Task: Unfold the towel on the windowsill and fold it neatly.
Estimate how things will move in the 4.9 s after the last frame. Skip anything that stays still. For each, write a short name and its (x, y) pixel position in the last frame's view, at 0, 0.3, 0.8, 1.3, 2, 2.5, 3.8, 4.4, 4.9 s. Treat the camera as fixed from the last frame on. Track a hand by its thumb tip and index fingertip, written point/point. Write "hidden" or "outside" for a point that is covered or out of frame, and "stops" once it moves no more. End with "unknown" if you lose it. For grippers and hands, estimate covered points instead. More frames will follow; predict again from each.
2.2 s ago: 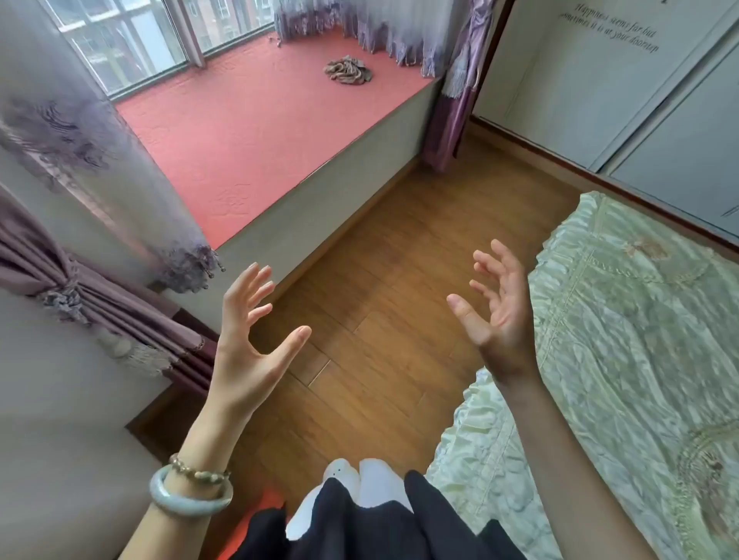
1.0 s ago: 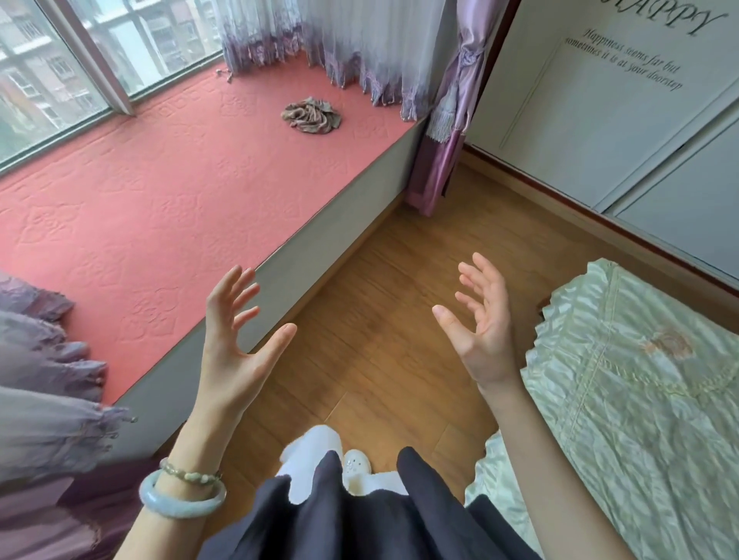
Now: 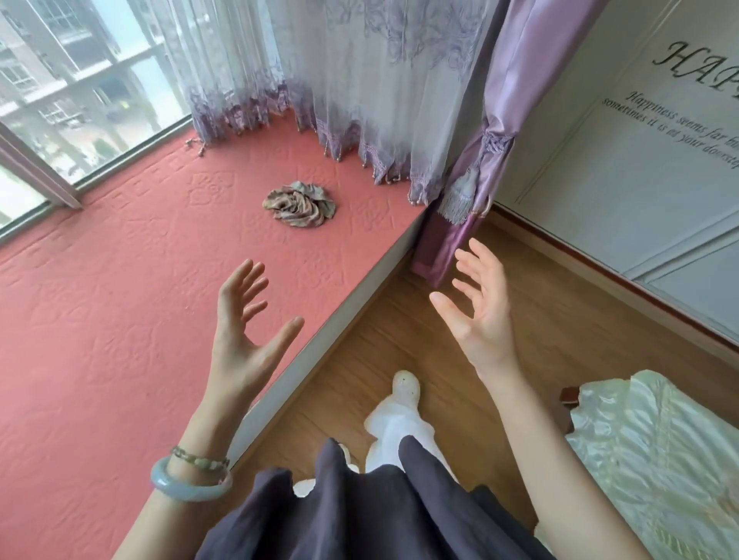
small plaid patterned towel: (299, 204) (299, 204) (299, 204) (299, 204) (299, 204) (301, 201) (280, 95) (259, 76) (244, 81)
left hand: (303, 318)/(255, 260) (326, 234)/(276, 195) (350, 165)/(299, 144) (306, 148)/(258, 133) (289, 184)/(264, 169) (306, 202)/(296, 190) (274, 39)/(272, 42) (229, 12)/(227, 17) outside
right hand: (434, 295)/(466, 243) (435, 208)/(455, 163) (421, 137)/(422, 103) (366, 121)/(364, 92) (336, 176)/(331, 162) (335, 204)/(333, 204) (288, 100)/(271, 83) (264, 133)/(247, 124) (251, 143)/(234, 132)

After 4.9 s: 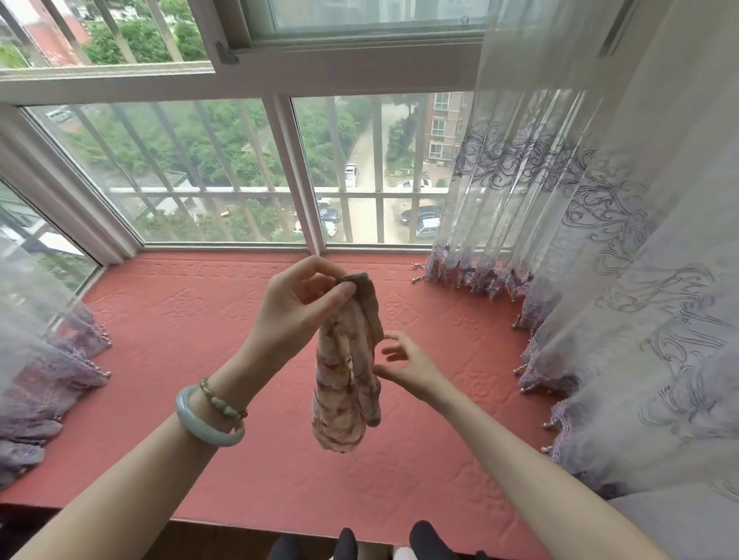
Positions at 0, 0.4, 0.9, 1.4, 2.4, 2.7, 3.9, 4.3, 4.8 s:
small plaid patterned towel: (346, 364) (348, 358) (364, 324) (399, 248) (396, 438) (397, 426) (399, 409) stops
left hand: (355, 287)/(351, 283) (339, 286)/(336, 266) (283, 245)/(288, 236) (314, 200)/(315, 191) (315, 515)/(319, 508) (332, 457)/(335, 452) (359, 373)/(350, 361) (359, 459)/(351, 454) (345, 453)/(343, 459)
right hand: (370, 367)/(377, 339) (382, 346)/(385, 346) (448, 276)/(440, 268) (494, 207)/(485, 198) (486, 538)/(474, 528) (466, 465)/(458, 456) (443, 373)/(448, 360) (445, 465)/(445, 444) (463, 459)/(460, 463)

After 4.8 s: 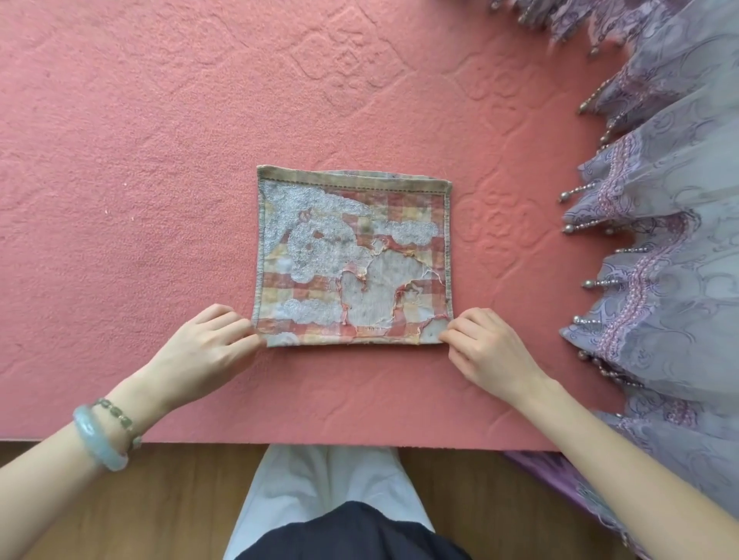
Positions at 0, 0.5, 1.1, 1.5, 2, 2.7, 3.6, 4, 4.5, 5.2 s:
small plaid patterned towel: (353, 260) (353, 276) (353, 252) (354, 228) (351, 224) (351, 224) (349, 222) (354, 219) (412, 212) (413, 218)
left hand: (254, 338)/(253, 344) (270, 367)/(259, 355) (252, 297)/(255, 290) (258, 188)/(254, 186) (311, 224)/(299, 176) (314, 245)/(293, 192) (279, 223)/(271, 223) (294, 212)/(284, 190) (414, 207)/(405, 182) (436, 233)/(427, 208)
right hand: (457, 339)/(451, 343) (440, 353)/(447, 343) (461, 290)/(454, 285) (453, 199)/(466, 185) (395, 226)/(406, 182) (394, 247)/(418, 196) (351, 260)/(355, 185) (352, 260)/(356, 185) (447, 278)/(467, 209) (470, 250)/(462, 203)

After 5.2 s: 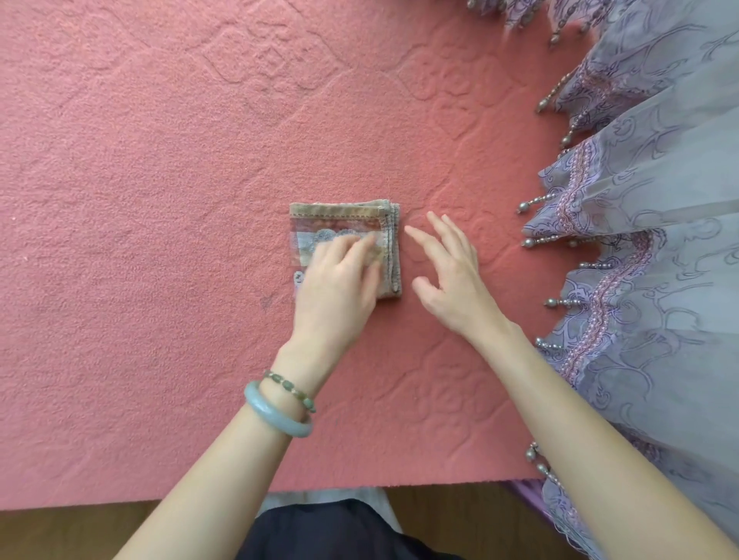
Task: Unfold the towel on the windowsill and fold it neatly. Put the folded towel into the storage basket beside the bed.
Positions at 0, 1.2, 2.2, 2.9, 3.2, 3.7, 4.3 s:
small plaid patterned towel: (346, 247) (344, 253) (336, 283) hidden hidden hidden hidden
left hand: (375, 261)/(366, 231) (309, 250)/(292, 231) (280, 273)/(274, 260) unknown
right hand: (417, 276)/(408, 221) (370, 248)/(387, 248) (385, 289)/(378, 260) unknown

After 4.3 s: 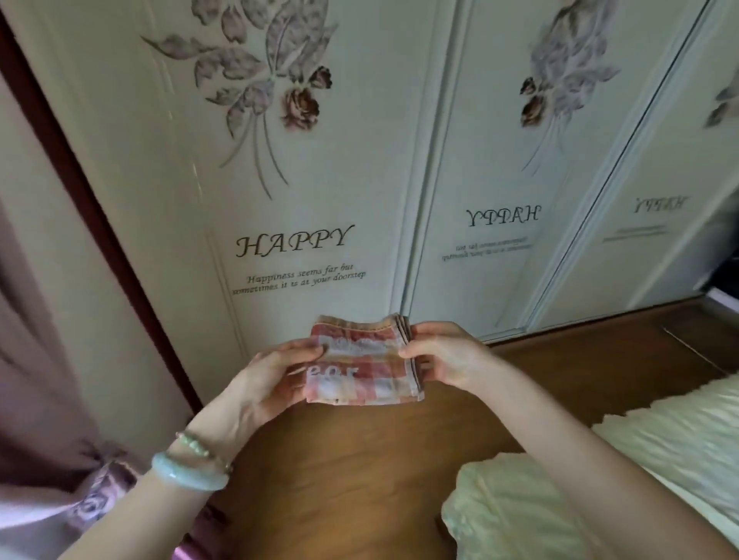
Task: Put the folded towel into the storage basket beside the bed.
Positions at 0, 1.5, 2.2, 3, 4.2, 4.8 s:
small plaid patterned towel: (365, 361) (587, 226) (692, 213) outside outside outside
left hand: (323, 357)/(326, 349) (571, 212)/(576, 218) (677, 203)/(684, 206) outside outside outside
right hand: (398, 358)/(394, 346) (604, 227)/(610, 230) (711, 213)/(719, 214) outside outside outside

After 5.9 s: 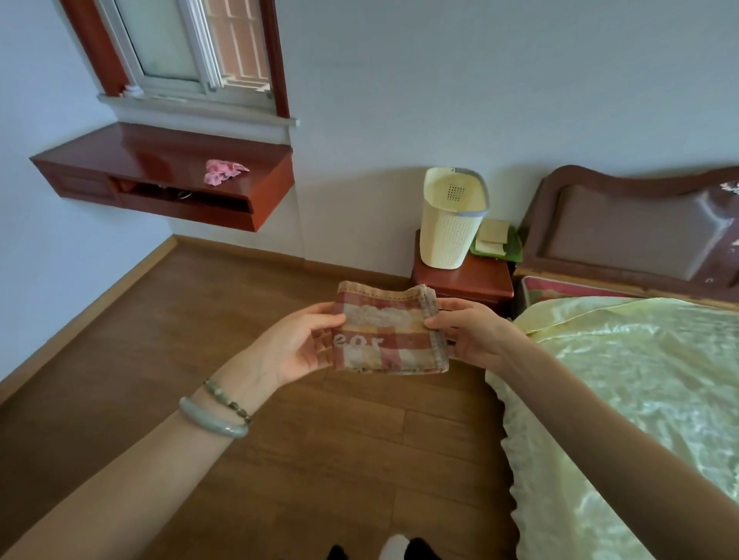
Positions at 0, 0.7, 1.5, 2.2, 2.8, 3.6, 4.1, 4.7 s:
small plaid patterned towel: (389, 329) (404, 187) (409, 136) (451, 151) (456, 187) (444, 240) (441, 246) (448, 228)
left hand: (345, 322)/(352, 310) (380, 181)/(383, 179) (395, 128)/(399, 127) (443, 145)/(448, 146) (454, 179)/(460, 182) (446, 227)/(450, 234) (444, 233)/(446, 238) (452, 220)/(456, 223)
right hand: (421, 326)/(413, 308) (425, 182)/(422, 178) (423, 137)/(427, 135) (461, 152)/(470, 152) (461, 189)/(470, 195) (447, 247)/(451, 250) (445, 252)/(447, 259) (449, 232)/(456, 238)

